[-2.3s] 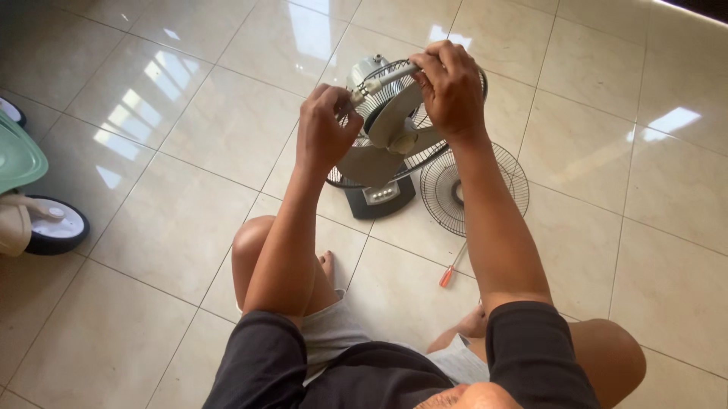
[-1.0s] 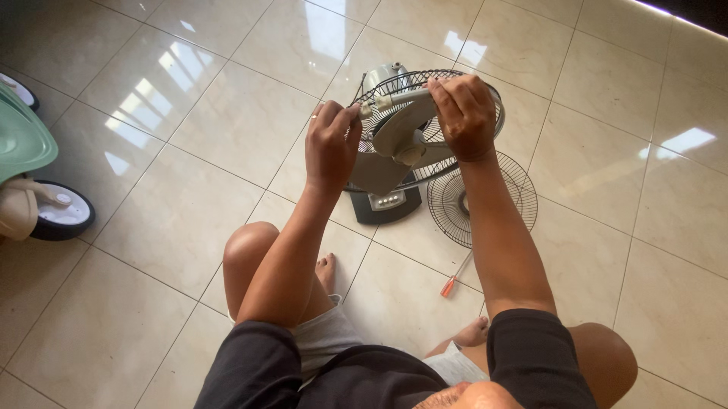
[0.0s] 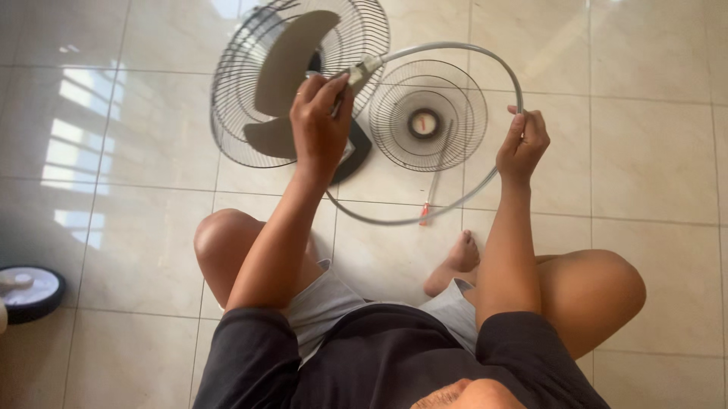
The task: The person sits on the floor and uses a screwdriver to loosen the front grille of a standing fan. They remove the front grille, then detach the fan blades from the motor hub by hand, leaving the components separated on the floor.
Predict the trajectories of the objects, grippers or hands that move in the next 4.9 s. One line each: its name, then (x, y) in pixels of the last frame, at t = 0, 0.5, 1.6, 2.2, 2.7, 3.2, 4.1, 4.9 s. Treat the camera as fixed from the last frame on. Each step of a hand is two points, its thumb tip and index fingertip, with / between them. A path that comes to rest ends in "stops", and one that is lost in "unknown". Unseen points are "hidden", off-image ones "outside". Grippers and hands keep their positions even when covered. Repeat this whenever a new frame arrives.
grey fan guard rim ring: (421, 134) (491, 119) (442, 115) (435, 125) (424, 117) stops
three-blade fan propeller: (307, 100) (307, 100) (307, 100) (307, 100) (318, 86) (322, 89) (326, 91) (326, 98)
left hand: (349, 86)/(346, 74) (424, 151)/(409, 122) (393, 173)/(370, 139) (376, 158)/(368, 141) (298, 113)/(273, 93) (292, 94)/(290, 95) (301, 92)/(302, 91) (305, 102)/(302, 97)
right hand: (520, 112)/(507, 111) (555, 167)/(543, 170) (487, 141)/(476, 156) (465, 116)/(471, 119) (332, 79)/(333, 84) (314, 98)/(328, 89) (318, 102)/(333, 100) (315, 114)/(330, 104)

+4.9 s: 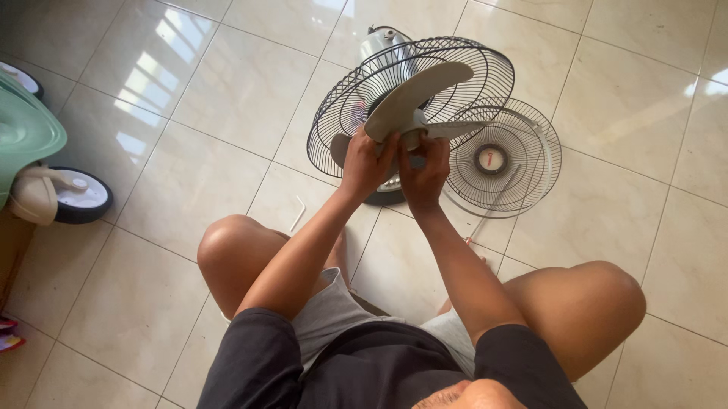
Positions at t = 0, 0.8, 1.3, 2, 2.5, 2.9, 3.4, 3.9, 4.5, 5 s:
left hand: (396, 135)/(393, 128) (398, 131)/(393, 120) (397, 131)/(395, 132) (398, 128)/(396, 130) (399, 135)/(397, 134) (396, 149)/(378, 132) (409, 152)/(406, 149) (403, 151)/(402, 141) (383, 136)/(377, 142) (402, 159)/(411, 167)

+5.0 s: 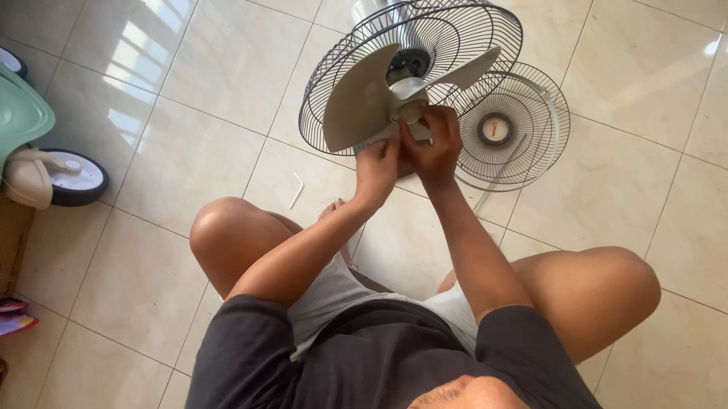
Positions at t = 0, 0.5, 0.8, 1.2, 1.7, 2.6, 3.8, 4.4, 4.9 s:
round blade lock cap: (411, 111) (410, 113) (404, 115) (401, 115) stops
left hand: (397, 134)/(407, 143) (395, 116)/(397, 97) (392, 126)/(390, 124) (394, 128)/(393, 128) (395, 131)/(394, 121) (392, 127)/(391, 122) stops
right hand: (402, 121)/(419, 111) (401, 124)/(413, 110) (396, 130)/(411, 112) (398, 125)/(411, 117) (403, 122)/(409, 113) (401, 128)/(404, 119) (395, 134)/(401, 117) stops

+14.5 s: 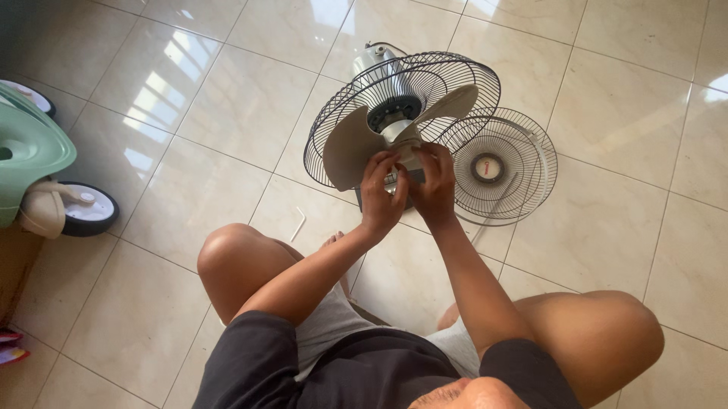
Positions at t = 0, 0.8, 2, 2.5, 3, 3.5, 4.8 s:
left hand: (402, 171)/(400, 155) (403, 177)/(402, 159) (406, 180)/(405, 164) (407, 180)/(407, 164) (410, 180)/(409, 164) stops

